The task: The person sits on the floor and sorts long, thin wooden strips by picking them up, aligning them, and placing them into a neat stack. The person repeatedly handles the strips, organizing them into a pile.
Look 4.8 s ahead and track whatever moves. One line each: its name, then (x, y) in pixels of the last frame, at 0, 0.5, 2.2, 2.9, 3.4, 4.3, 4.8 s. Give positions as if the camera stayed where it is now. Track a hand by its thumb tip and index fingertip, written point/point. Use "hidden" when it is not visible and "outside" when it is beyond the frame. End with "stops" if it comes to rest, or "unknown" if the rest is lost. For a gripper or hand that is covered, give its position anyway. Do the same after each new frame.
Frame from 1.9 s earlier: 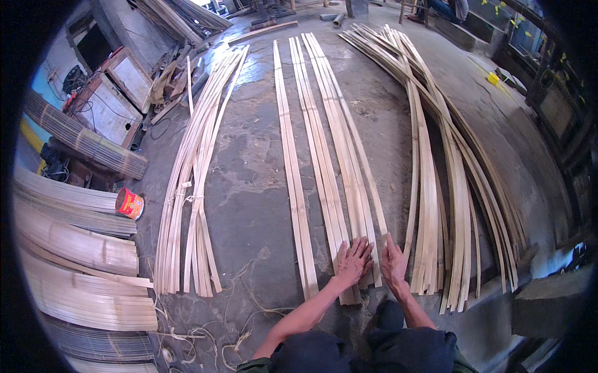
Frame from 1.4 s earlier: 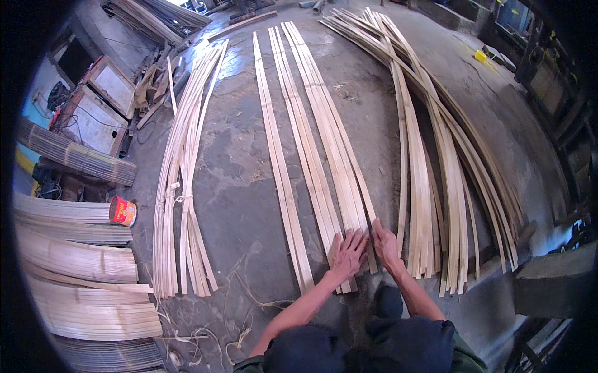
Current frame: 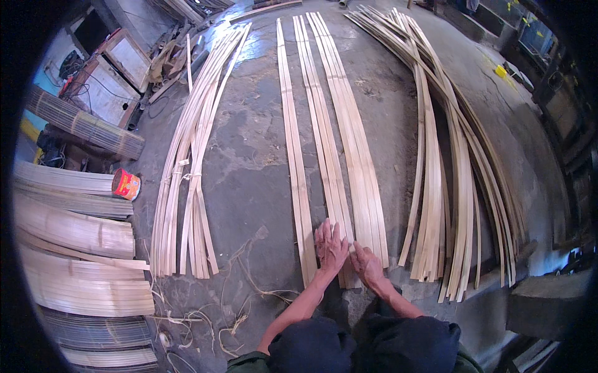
long thin bamboo strip: (363, 135) (363, 135) (370, 137) (334, 142) (333, 145) (335, 145) hidden
left hand: (346, 239)/(337, 223) (348, 240)/(339, 224) (344, 248)/(339, 230) (346, 247)/(341, 230) (342, 245)/(335, 227) (336, 230)/(331, 220) (341, 228)/(340, 223)
right hand: (354, 256)/(357, 243) (362, 242)/(363, 240) (390, 228)/(393, 216) (354, 240)/(357, 228) (353, 243)/(355, 230) (355, 252)/(359, 236) (343, 256)/(349, 240)

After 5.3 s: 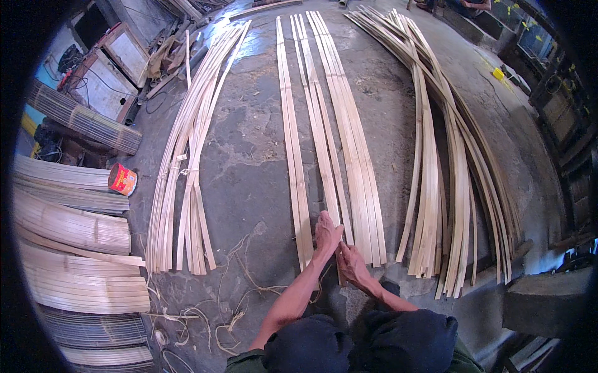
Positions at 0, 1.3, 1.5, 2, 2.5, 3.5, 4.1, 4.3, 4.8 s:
long thin bamboo strip: (319, 140) (312, 139) (331, 139) (336, 139) (330, 142) stops
left hand: (339, 226)/(327, 217) (328, 218)/(319, 214) (346, 217)/(339, 210) (354, 235)/(350, 216) (342, 237)/(336, 217) (339, 238)/(338, 221) (347, 231)/(341, 212) (359, 223)/(353, 202) (362, 223)/(357, 202)
right hand: (340, 255)/(340, 240) (345, 256)/(348, 239) (349, 253)/(348, 241) (361, 246)/(364, 231) (350, 250)/(352, 235) (346, 252)/(349, 236) (355, 244)/(359, 228) (357, 247)/(362, 228) (361, 248)/(364, 230)

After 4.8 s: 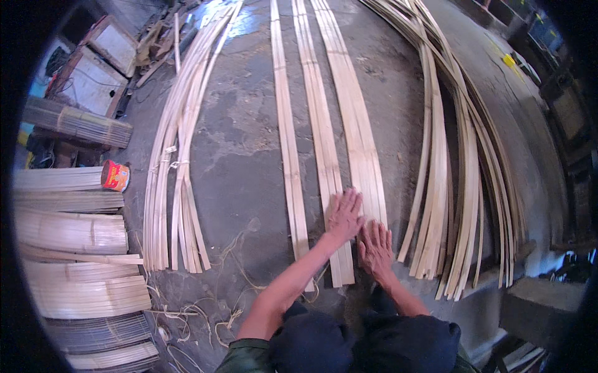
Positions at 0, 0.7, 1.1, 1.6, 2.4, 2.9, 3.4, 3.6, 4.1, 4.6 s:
long thin bamboo strip: (292, 135) (284, 135) (292, 130) (326, 116) (344, 129) (341, 131) (345, 130) (340, 133) (344, 139) (339, 128)
left hand: (364, 216)/(359, 193) (303, 233)/(292, 224) (317, 218)/(321, 216) (347, 209)/(349, 207) (356, 213)/(347, 205) (355, 212)/(340, 193) (360, 213)/(344, 194) (355, 216)/(341, 196) (358, 218)/(343, 198) (336, 225)/(322, 208)
right hand: (362, 243)/(366, 224) (308, 264)/(311, 253) (323, 253)/(326, 257) (352, 245)/(351, 248) (354, 245)/(362, 227) (353, 240)/(357, 223) (357, 241)/(362, 225) (354, 242)/(360, 223) (353, 248)/(361, 223) (351, 249)/(356, 231)

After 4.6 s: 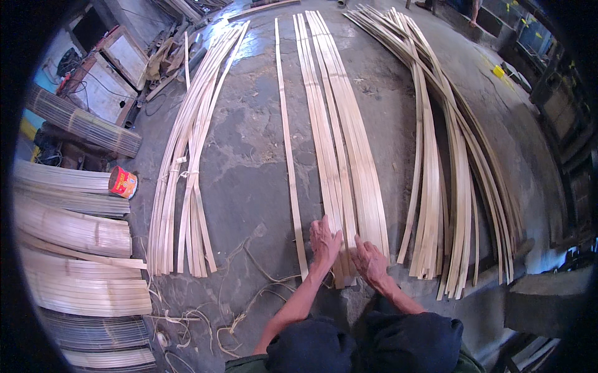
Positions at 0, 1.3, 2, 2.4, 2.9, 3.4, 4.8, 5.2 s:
long thin bamboo strip: (288, 144) (319, 134) (339, 142) (340, 142) (338, 142) (342, 145) hidden hidden
left hand: (338, 232)/(325, 216) (338, 208)/(330, 206) (346, 214)/(340, 212) (344, 231)/(343, 213) (342, 232)/(338, 213) (339, 229)/(336, 209) (335, 232)/(325, 215) (344, 227)/(330, 210)
right hand: (353, 254)/(357, 237) (339, 257)/(343, 238) (351, 250)/(353, 237) (354, 248)/(358, 235) (352, 254)/(355, 238) (346, 257)/(356, 239) (351, 259)/(359, 239) (352, 260)/(360, 241)

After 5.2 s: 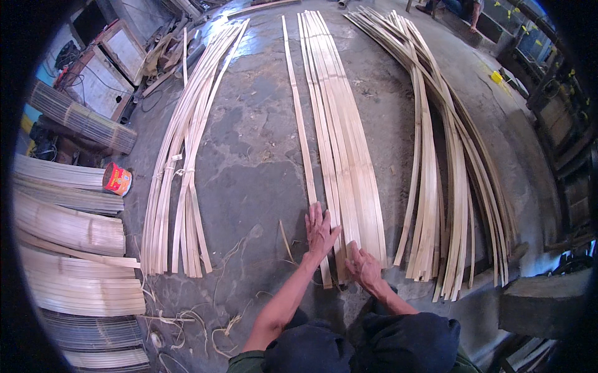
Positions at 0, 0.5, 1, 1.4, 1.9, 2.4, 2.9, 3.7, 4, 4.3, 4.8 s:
long thin bamboo strip: (328, 145) (328, 145) (328, 145) (328, 145) (328, 145) (328, 145) (325, 145) (327, 146) (323, 144) (316, 138) (303, 142)
left hand: (339, 229)/(326, 211) (322, 225)/(309, 211) (330, 224)/(318, 211) (333, 224)/(325, 218) (331, 224)/(322, 216) (339, 225)/(329, 219) (334, 220)/(332, 220) (338, 218)/(333, 211) (337, 211)/(328, 206) (331, 211)/(323, 204) (326, 220)/(314, 206)
right hand: (347, 262)/(355, 242) (346, 259)/(351, 243) (345, 260)/(347, 246) (344, 262)/(347, 248) (342, 265)/(345, 249) (338, 268)/(342, 251) (339, 266)/(342, 247) (340, 264)/(344, 245) (337, 265)/(342, 244) (334, 266)/(336, 245) (328, 260)/(333, 235)

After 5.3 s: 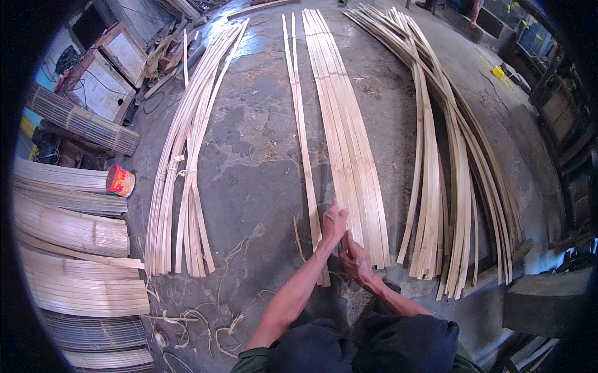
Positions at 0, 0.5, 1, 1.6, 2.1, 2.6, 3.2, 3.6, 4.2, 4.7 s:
long thin bamboo strip: (304, 143) (304, 143) (305, 145) (308, 142) (302, 142) (308, 147) (316, 146) (317, 147) (324, 177) (322, 169)
long thin bamboo strip: (306, 143) (306, 143) (307, 145) (311, 142) (324, 142) (323, 147) (324, 147) (331, 176) stops
left hand: (345, 210)/(332, 199) (346, 215)/(332, 202) (320, 217)/(305, 205) (320, 209)/(314, 204) (316, 214)/(308, 212) (329, 217)/(317, 215) (332, 216)/(317, 205) (333, 217)/(318, 204) (321, 241)/(310, 227) (347, 256)/(340, 233)
right hand: (343, 252)/(347, 231) (343, 255)/(349, 236) (334, 262)/(334, 247) (332, 256)/(340, 239) (337, 254)/(343, 239) (336, 260)/(340, 240) (337, 258)/(341, 240) (337, 261)/(343, 242) (348, 304)/(343, 291) (376, 247)/(380, 247)

